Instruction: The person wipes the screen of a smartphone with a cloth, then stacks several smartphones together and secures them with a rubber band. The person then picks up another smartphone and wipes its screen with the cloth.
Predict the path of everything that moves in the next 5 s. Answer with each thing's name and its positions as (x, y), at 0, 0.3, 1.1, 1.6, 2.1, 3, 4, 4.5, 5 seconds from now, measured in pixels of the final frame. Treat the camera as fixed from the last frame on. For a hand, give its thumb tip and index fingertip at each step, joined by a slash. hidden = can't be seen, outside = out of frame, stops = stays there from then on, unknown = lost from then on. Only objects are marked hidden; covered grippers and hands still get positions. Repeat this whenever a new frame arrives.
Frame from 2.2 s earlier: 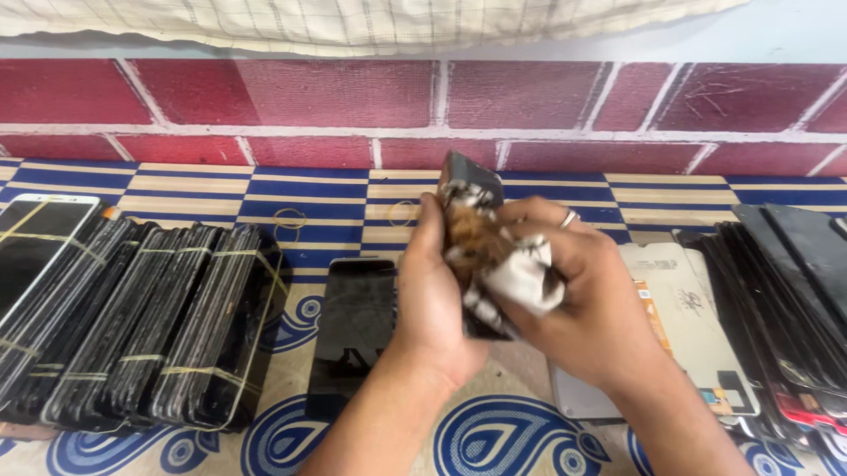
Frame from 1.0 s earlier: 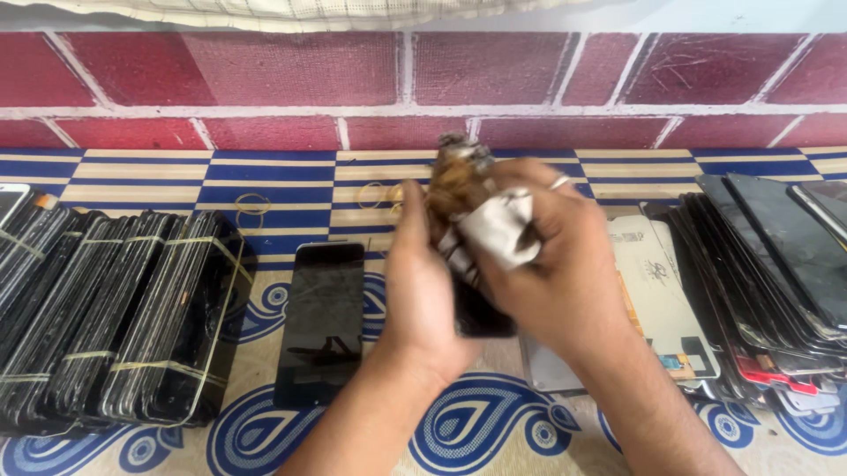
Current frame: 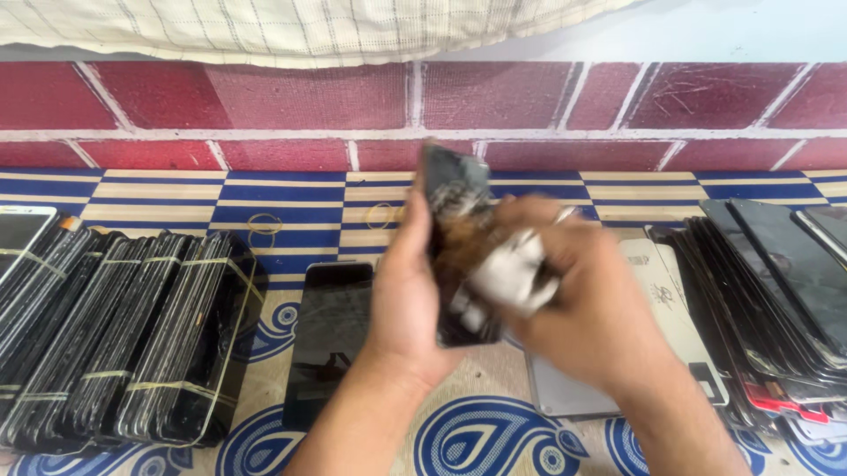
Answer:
brown and white patterned cloth: (487, 259) (501, 222) (520, 206) (630, 175) (529, 217) (480, 251) (544, 203) (543, 207) (556, 201)
black phone screen with grey and blue back: (459, 245) (483, 275) (480, 249) (475, 223) (450, 248) (466, 291) (328, 267) (332, 328) (327, 339)
left hand: (410, 191)/(471, 167) (442, 198)/(492, 168) (448, 207)/(468, 164) (450, 210)/(383, 152) (388, 183)/(433, 146) (413, 192)/(490, 197) (382, 203)/(320, 147) (372, 289)/(325, 265) (377, 299)/(306, 269)
right hand: (483, 302)/(473, 263) (492, 246)/(485, 212) (514, 223)/(512, 202) (605, 183)/(609, 155) (515, 222)/(517, 197) (486, 279)/(482, 248) (529, 208)/(535, 190) (527, 210)/(530, 190) (541, 204)/(539, 183)

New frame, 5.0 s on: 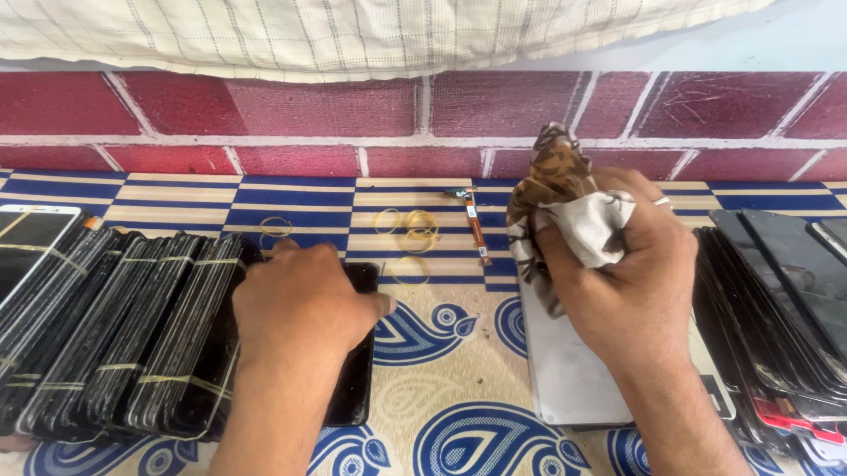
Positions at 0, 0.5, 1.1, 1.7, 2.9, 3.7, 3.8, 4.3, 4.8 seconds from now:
brown and white patterned cloth: (564, 214) (738, 154) (749, 161) (584, 214) (502, 249) (467, 324) (465, 324) (511, 250) (553, 218)
black phone screen with plain silver back: (569, 354) (581, 335) (507, 287) (504, 255) (481, 278) (432, 245) (429, 242) (440, 238) (502, 260)
left hand: (389, 307)/(321, 276) (613, 441)/(584, 283) (524, 343)/(510, 282) (499, 245)/(518, 230) (440, 215)/(500, 218) (380, 210)/(471, 221) (385, 208)/(476, 223) (403, 211)/(463, 212) (468, 222)/(534, 256)
right hand: (549, 217)/(547, 196) (711, 177)/(747, 133) (709, 164)/(736, 133) (564, 220)/(561, 199) (513, 286)/(499, 255) (471, 353)/(458, 298) (468, 353)/(458, 294) (492, 294)/(488, 262) (541, 231)/(535, 204)

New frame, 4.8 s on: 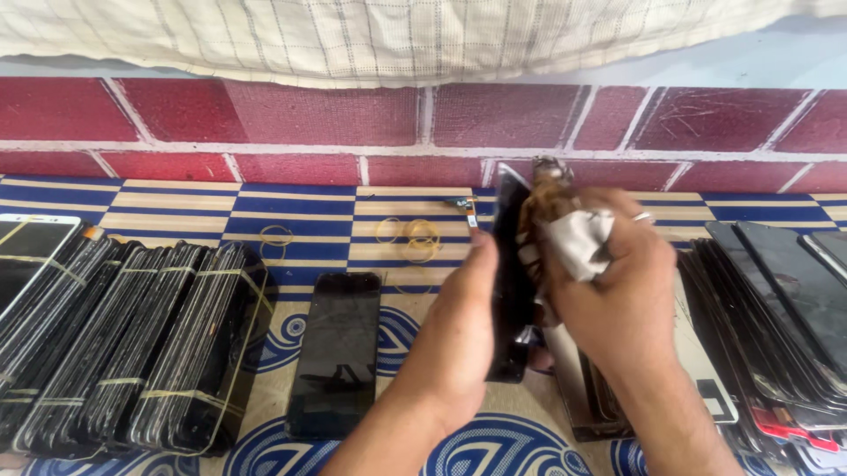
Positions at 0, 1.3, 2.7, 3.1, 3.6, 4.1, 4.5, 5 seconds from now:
brown and white patterned cloth: (561, 231) (482, 323) (577, 236) (551, 244) (468, 285) (436, 306) (476, 276) (557, 234)
black phone screen with plain silver back: (512, 272) (452, 238) (498, 257) (466, 265) (385, 293) (341, 328) (334, 348) (339, 351)
left hand: (478, 235)/(542, 269) (408, 215)/(473, 226) (480, 236)/(513, 229) (455, 252)/(461, 246) (372, 253)/(357, 269) (331, 288)/(307, 293) (335, 311)/(312, 315) (379, 318)/(343, 266)
right hand: (549, 245)/(543, 218) (480, 340)/(458, 300) (554, 238)/(552, 206) (530, 246)/(529, 224) (448, 287)/(441, 266) (413, 312)/(410, 300) (465, 272)/(452, 256) (552, 228)/(539, 199)

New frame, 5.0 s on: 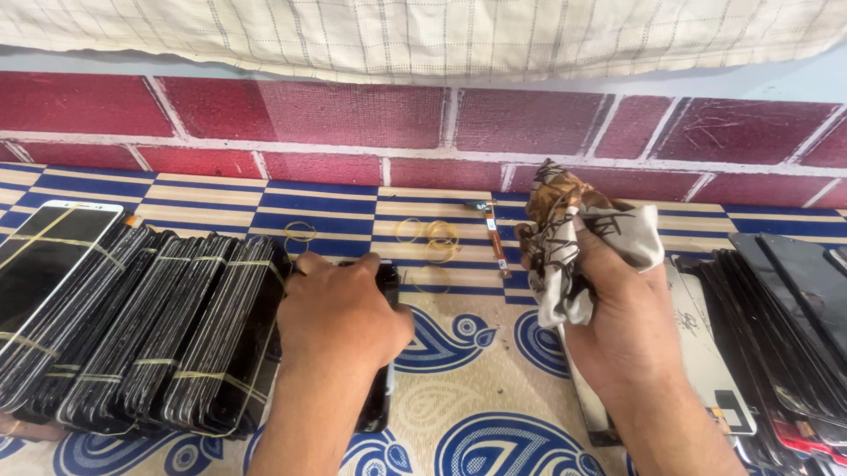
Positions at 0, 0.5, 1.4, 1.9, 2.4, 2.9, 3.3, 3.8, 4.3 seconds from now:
brown and white patterned cloth: (582, 235) (612, 227) (732, 195) (742, 197) (652, 242) (589, 255) (517, 291) (510, 308) (529, 279)
white-framed phone screen: (588, 402) (588, 402) (606, 364) (611, 353) (551, 260) (551, 261) (516, 258) (505, 249) (516, 258)
left hand: (400, 314)/(366, 261) (403, 309)/(363, 272) (586, 345)/(548, 342) (567, 331)/(553, 350) (496, 246)/(493, 201) (495, 225)/(544, 217) (459, 224)/(522, 214) (446, 218)/(514, 210) (460, 218)/(518, 188)
right hand: (577, 229)/(564, 200) (611, 222)/(606, 186) (734, 193)/(745, 147) (734, 189)/(744, 151) (625, 234)/(631, 213) (578, 262)/(582, 217) (514, 327)/(508, 270) (518, 342)/(501, 299) (528, 307)/(523, 273)

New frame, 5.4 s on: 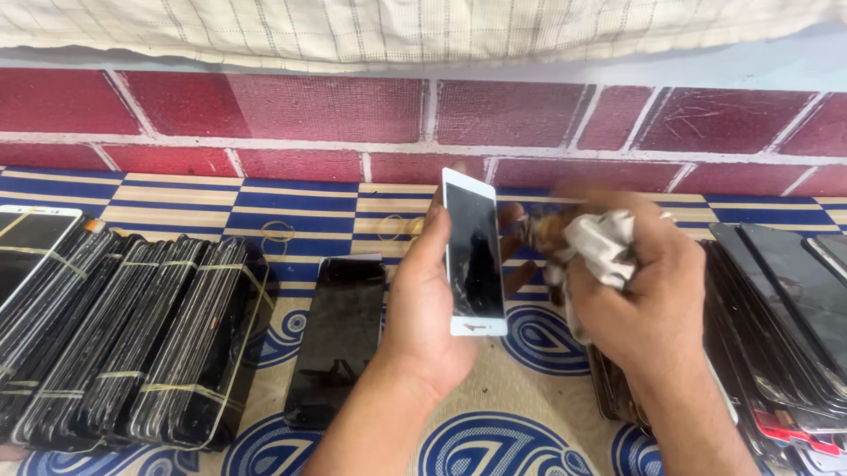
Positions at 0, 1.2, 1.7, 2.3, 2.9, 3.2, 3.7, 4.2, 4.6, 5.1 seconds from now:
brown and white patterned cloth: (588, 249) (547, 270) (545, 270) (544, 275) (556, 269) (554, 271) (567, 267) (570, 265) (580, 260) (585, 258)
white-framed phone screen: (474, 251) (494, 268) (496, 273) (497, 279) (502, 280) (496, 279) (499, 281) (507, 284) stops
left hand: (436, 207)/(489, 191) (466, 221)/(510, 199) (471, 224)/(514, 206) (478, 232)/(512, 200) (480, 230)/(520, 198) (476, 229)/(514, 199) (482, 231)/(517, 200) (487, 231)/(526, 202) (493, 235)/(533, 205) (495, 235)/(534, 205)
right hand: (576, 251)/(560, 207) (474, 319)/(509, 265) (476, 315)/(513, 281) (479, 316)/(506, 278) (486, 297)/(523, 276) (487, 304)/(510, 269) (504, 292)/(529, 270) (502, 282)/(517, 268) (513, 264)/(531, 267) (516, 258)/(539, 274)

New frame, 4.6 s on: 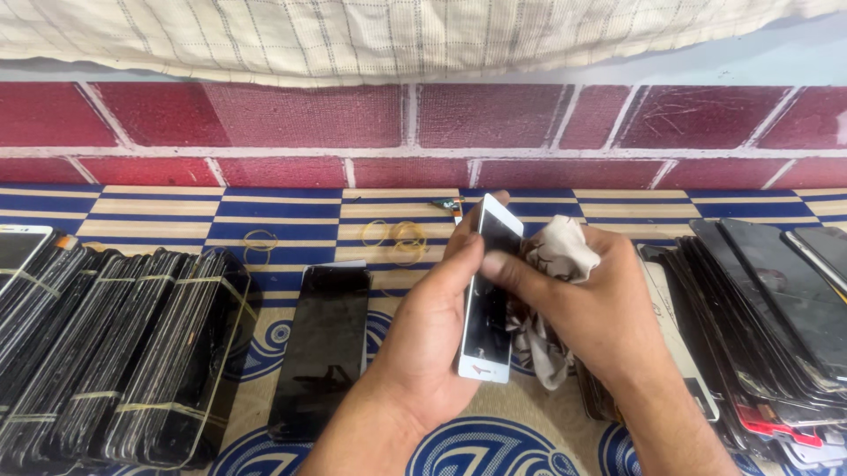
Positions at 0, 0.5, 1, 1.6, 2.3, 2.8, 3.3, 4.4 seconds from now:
brown and white patterned cloth: (559, 259) (564, 257) (560, 259) (537, 283) (563, 259) (564, 255) (558, 261) (566, 262)
white-framed phone screen: (491, 288) (491, 290) (488, 288) (468, 276) (488, 288) (493, 305) (490, 314) (486, 321)
left hand: (470, 239)/(509, 206) (472, 238)/(511, 206) (467, 235)/(508, 203) (442, 221)/(484, 208) (475, 238)/(513, 210) (491, 255)/(533, 221) (490, 253)/(535, 230) (468, 235)/(540, 262)
right hand: (492, 266)/(511, 268) (495, 259)/(519, 274) (495, 264)/(514, 259) (476, 338)/(497, 302) (486, 295)/(536, 272) (485, 294)/(548, 208) (489, 290)/(519, 223) (508, 275)/(520, 234)

